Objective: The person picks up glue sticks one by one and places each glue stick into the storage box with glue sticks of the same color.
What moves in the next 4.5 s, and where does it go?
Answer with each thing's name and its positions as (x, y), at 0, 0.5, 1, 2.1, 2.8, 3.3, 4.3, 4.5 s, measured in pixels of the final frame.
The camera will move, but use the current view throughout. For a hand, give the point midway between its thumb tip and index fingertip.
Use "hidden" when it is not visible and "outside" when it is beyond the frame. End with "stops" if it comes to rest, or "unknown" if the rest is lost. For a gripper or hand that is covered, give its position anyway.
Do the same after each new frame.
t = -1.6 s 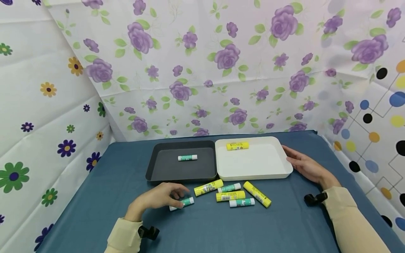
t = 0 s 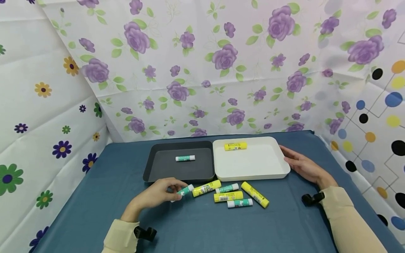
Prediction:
green and white glue stick: (183, 193) (184, 181) (184, 164) (183, 148) (182, 145) (183, 145) (186, 149) (186, 150)
left hand: (184, 189) (184, 178) (183, 163) (183, 147) (182, 142) (182, 144) (185, 148) (185, 149)

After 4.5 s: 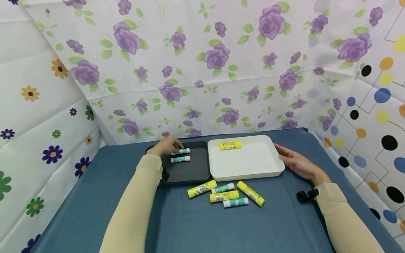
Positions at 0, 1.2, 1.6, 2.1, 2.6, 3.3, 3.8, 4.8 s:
left hand: (180, 150) (177, 149) (178, 147) (183, 146) (188, 162) (190, 176) (192, 182) (196, 188)

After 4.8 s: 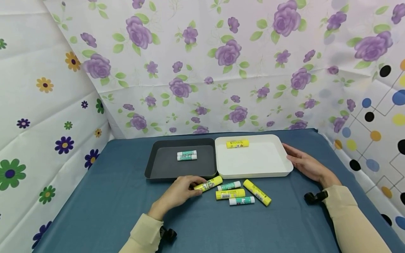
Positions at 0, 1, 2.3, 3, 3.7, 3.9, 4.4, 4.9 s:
yellow glue stick: (208, 184) (205, 187) (210, 177) (215, 169) (224, 158) (227, 154) (231, 149) (234, 145)
left hand: (203, 185) (201, 187) (205, 177) (209, 169) (218, 158) (220, 154) (223, 149) (226, 145)

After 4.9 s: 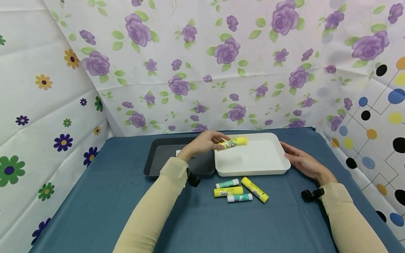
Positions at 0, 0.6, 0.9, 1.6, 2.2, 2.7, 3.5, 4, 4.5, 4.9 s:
left hand: (225, 143) (230, 141) (231, 140) (231, 141) (233, 144) (232, 145) (230, 146) (230, 146) (233, 142) (232, 142)

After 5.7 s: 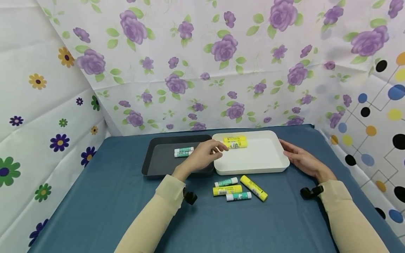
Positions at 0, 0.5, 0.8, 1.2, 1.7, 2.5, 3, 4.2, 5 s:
left hand: (223, 152) (219, 167) (221, 171) (220, 173) (220, 175) stops

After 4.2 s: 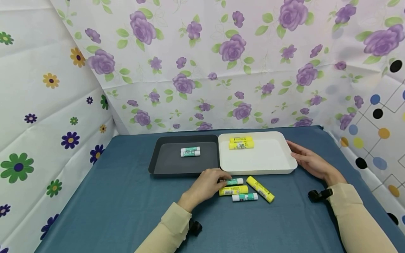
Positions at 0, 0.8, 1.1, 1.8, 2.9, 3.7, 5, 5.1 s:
green and white glue stick: (232, 182) (229, 181) (229, 176) (212, 160) (195, 148) (187, 139) stops
left hand: (227, 180) (226, 178) (224, 175) (208, 160) (191, 148) (182, 138) stops

